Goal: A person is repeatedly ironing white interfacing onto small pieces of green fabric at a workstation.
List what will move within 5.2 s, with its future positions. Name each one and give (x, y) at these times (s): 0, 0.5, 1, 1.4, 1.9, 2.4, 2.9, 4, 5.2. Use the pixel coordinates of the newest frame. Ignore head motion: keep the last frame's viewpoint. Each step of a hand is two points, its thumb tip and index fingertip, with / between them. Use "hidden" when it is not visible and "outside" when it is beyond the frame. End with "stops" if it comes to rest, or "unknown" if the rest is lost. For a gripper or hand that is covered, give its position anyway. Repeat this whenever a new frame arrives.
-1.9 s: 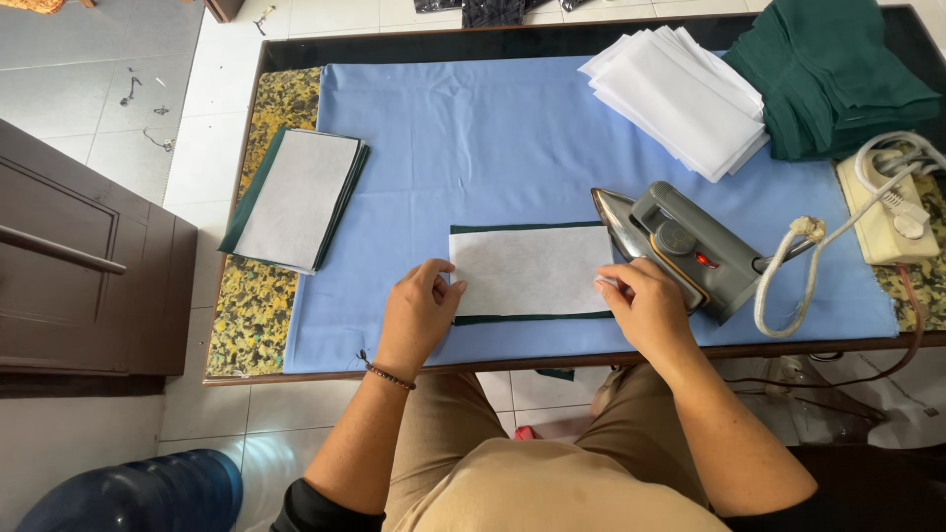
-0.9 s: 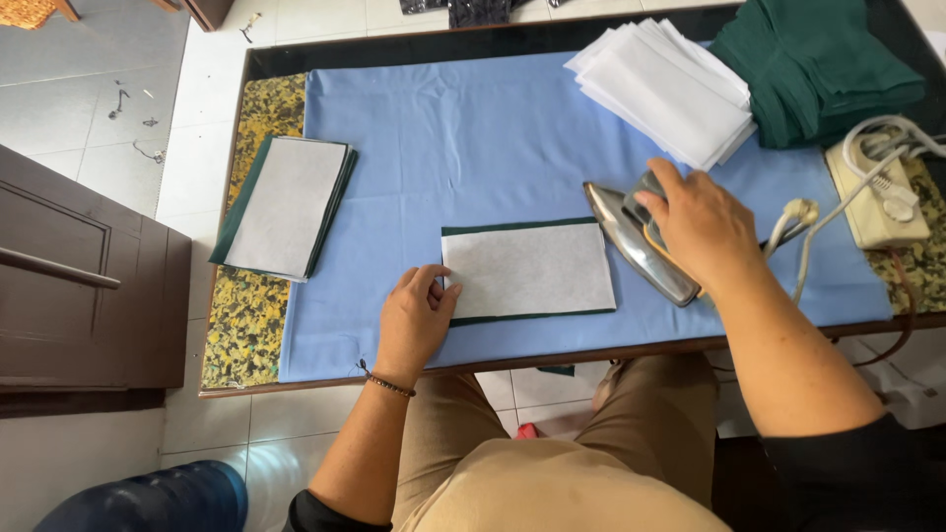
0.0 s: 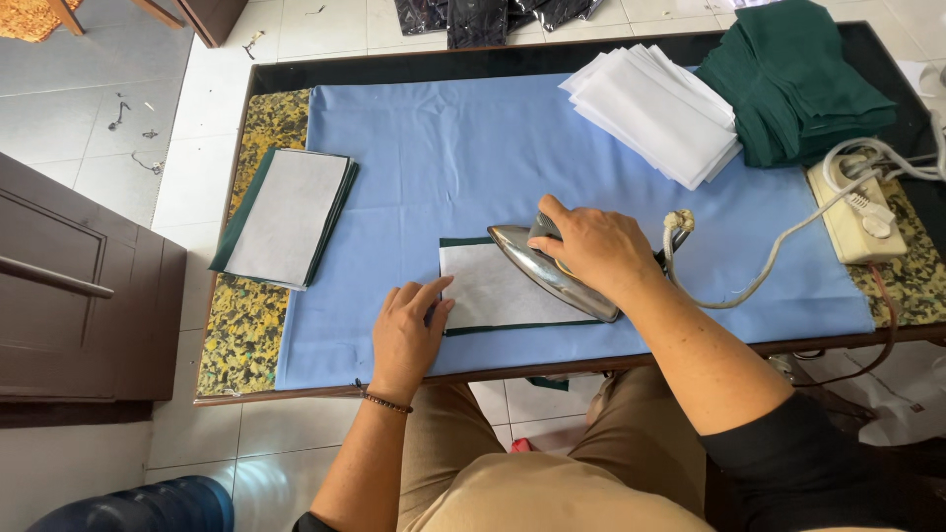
grey electric iron: (569, 269) (593, 258) (641, 241) (586, 272) (526, 278) (503, 279) (480, 300) (474, 309) (511, 286)
left hand: (449, 304)/(446, 281) (447, 300)/(450, 288) (448, 299)/(450, 290) (446, 299)/(449, 288) (384, 299)/(371, 276) (368, 308)/(338, 291) (361, 317)/(316, 302) (346, 321)/(308, 302) (447, 328)/(399, 276)
right hand: (538, 242)/(552, 225) (563, 226)/(581, 208) (610, 209)/(632, 192) (551, 243)/(571, 225) (488, 255)/(501, 233) (464, 262)/(475, 238) (442, 298)/(443, 265) (443, 320)/(431, 278) (472, 273)/(486, 247)

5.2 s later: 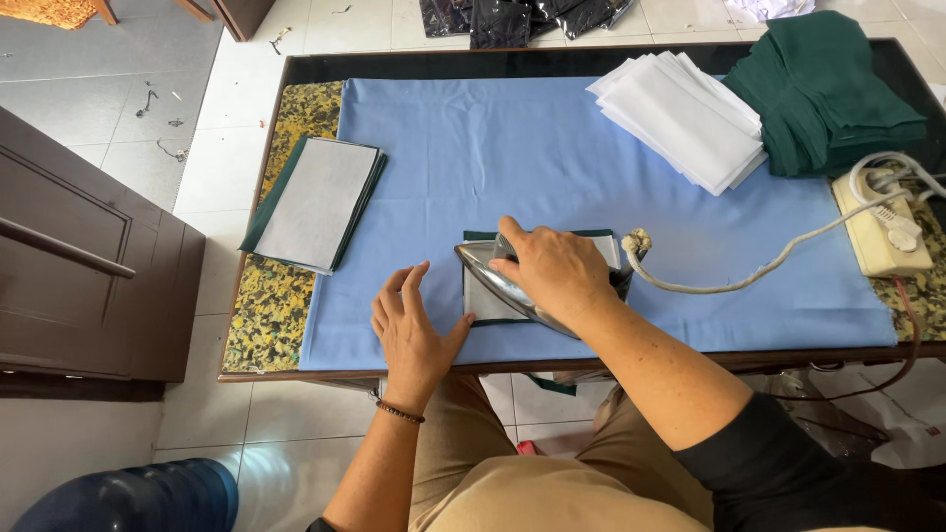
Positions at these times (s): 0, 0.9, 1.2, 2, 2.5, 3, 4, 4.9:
grey electric iron: (535, 281) (537, 276) (555, 273) (562, 270) (574, 271) (595, 263) (665, 240) (545, 273)
left hand: (467, 320)/(425, 266) (470, 315)/(474, 297) (470, 315)/(475, 295) (273, 286)/(235, 276) (281, 286)/(249, 281) stops
right hand: (497, 266)/(512, 241) (500, 259)/(517, 235) (521, 252)/(539, 228) (529, 240)/(548, 228) (537, 241)/(557, 230) (565, 234)/(587, 217) (629, 209)/(656, 202) (507, 256)/(533, 241)

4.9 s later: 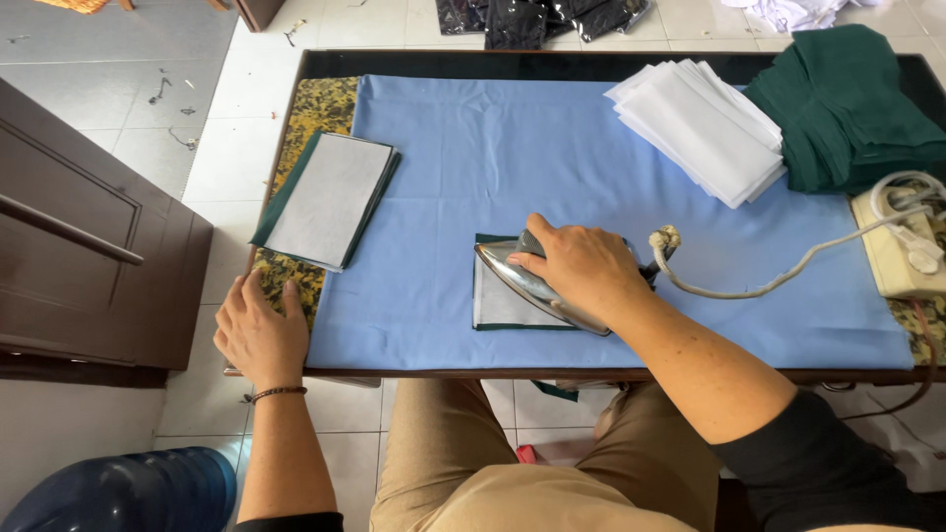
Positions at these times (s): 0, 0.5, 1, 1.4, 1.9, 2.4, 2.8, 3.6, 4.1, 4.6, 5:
grey electric iron: (556, 281) (528, 297) (547, 293) (626, 278) (671, 279) (724, 284) (746, 283) (743, 281) stops
green fabric pieces with white interfacing: (517, 299) (517, 299) (517, 299) (517, 299) (586, 279) (600, 279) (565, 282) (563, 281) (475, 266) (407, 217) (333, 188)
left hand: (289, 284)/(258, 275) (289, 284)/(257, 276) (290, 282)/(258, 274) (334, 272)/(312, 253) (543, 262)/(518, 257) (530, 258)/(525, 257) (476, 268)/(478, 277) (502, 258)/(492, 252) (409, 257)/(412, 262) (332, 235)/(332, 220) (272, 229)/(271, 243)
right hand: (518, 262)/(545, 247) (485, 293)/(507, 268) (506, 278)/(526, 268) (595, 246)/(626, 237) (645, 243)/(677, 243) (703, 239)/(733, 240) (727, 229)/(773, 248) (725, 228)/(771, 250) (723, 220)/(766, 192) (451, 205)/(441, 179) (373, 153)/(369, 129)

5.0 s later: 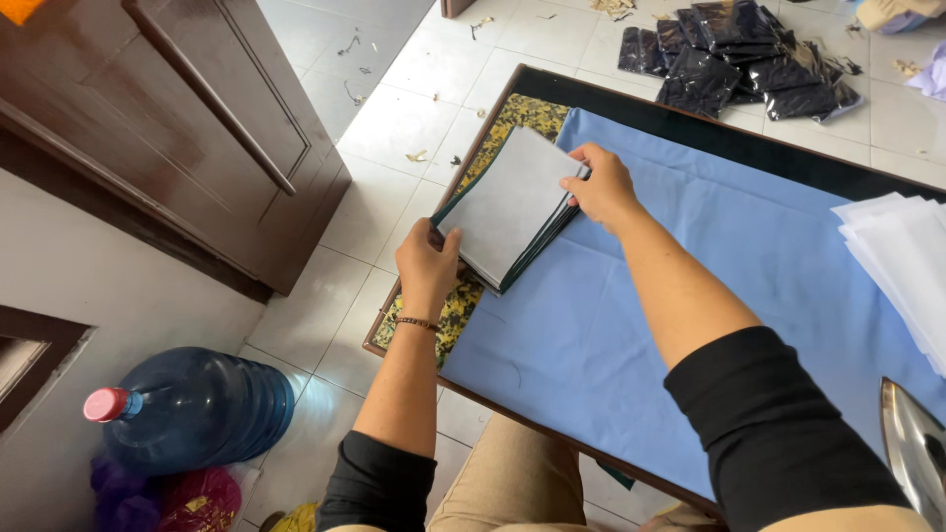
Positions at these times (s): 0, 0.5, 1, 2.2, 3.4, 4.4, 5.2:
green fabric pieces with white interfacing: (508, 204) (501, 212) (477, 206) stops
green fabric piece: hidden hidden hidden hidden outside outside (701, 369)
left hand: (453, 230)/(445, 241) (455, 247)/(417, 219) (576, 356)/(577, 327) (572, 352)/(573, 340) outside outside (667, 385)/(680, 396)
right hand: (561, 186)/(567, 161) (724, 220)/(720, 204) outside outside outside outside (800, 448)/(789, 438)

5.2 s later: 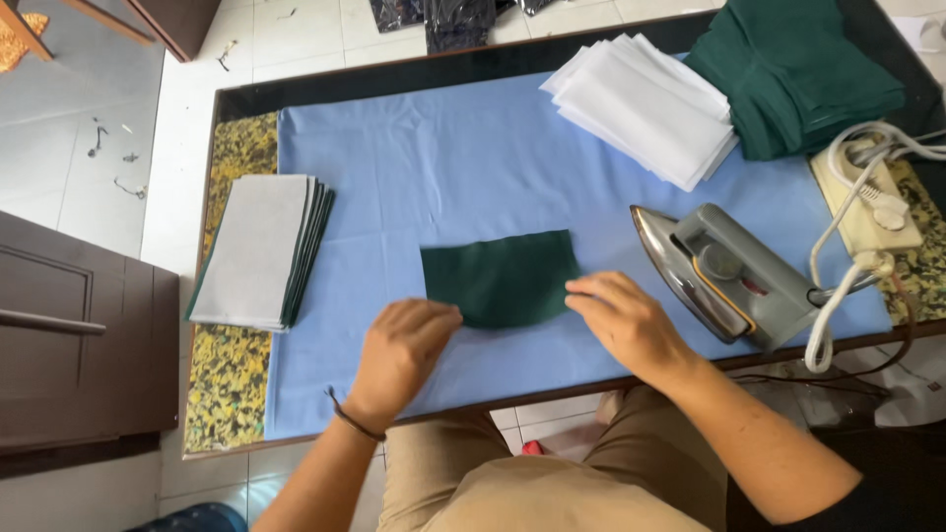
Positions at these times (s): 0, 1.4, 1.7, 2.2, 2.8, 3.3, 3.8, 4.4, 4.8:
green fabric piece: (500, 279) (507, 325) stops
white interfacing sheet: hidden (639, 110) (634, 122) (498, 265) (487, 290) (496, 328) (502, 335) stops
left hand: (448, 320)/(463, 322) (466, 346)/(447, 297) (455, 334)/(444, 296) (433, 251)/(434, 233) (435, 283)/(421, 255) (431, 332)/(412, 310) (428, 340)/(414, 314) stops
right hand: (580, 303)/(567, 300) (690, 160)/(700, 156) (692, 132)/(696, 150) (619, 229)/(600, 235) (590, 259)/(619, 223) (574, 308)/(582, 296) (581, 312)/(587, 307) stops

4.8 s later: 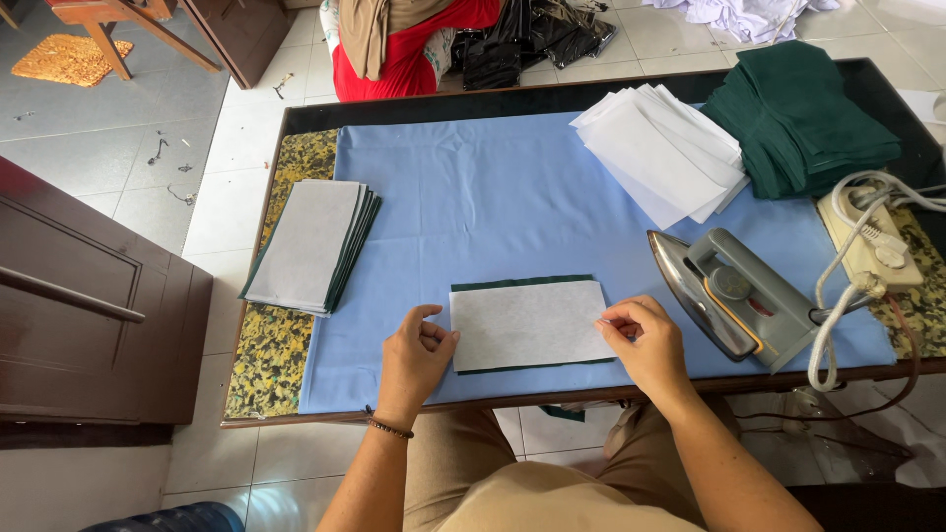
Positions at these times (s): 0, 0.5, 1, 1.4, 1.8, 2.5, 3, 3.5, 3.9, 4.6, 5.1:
grey electric iron: (733, 296) (733, 296) (733, 296) (733, 296) (733, 296) (723, 294) (565, 310) (567, 311) (566, 310) (612, 292) (560, 311)
left hand: (452, 338)/(438, 313) (452, 337)/(438, 315) (453, 337)/(439, 316) (453, 338)/(439, 315) (455, 340)/(442, 317) (454, 341)/(447, 324) (454, 342)/(444, 322) (454, 339)/(457, 329) stops
right hand: (603, 323)/(607, 319) (601, 324)/(606, 322) (600, 324)/(607, 321) (601, 325)/(608, 321) (602, 323)/(607, 320) (700, 237)/(730, 243) (528, 296)/(551, 274) (527, 296)/(558, 283) (527, 298)/(557, 282) (573, 269)/(608, 263) (519, 296)/(549, 283)

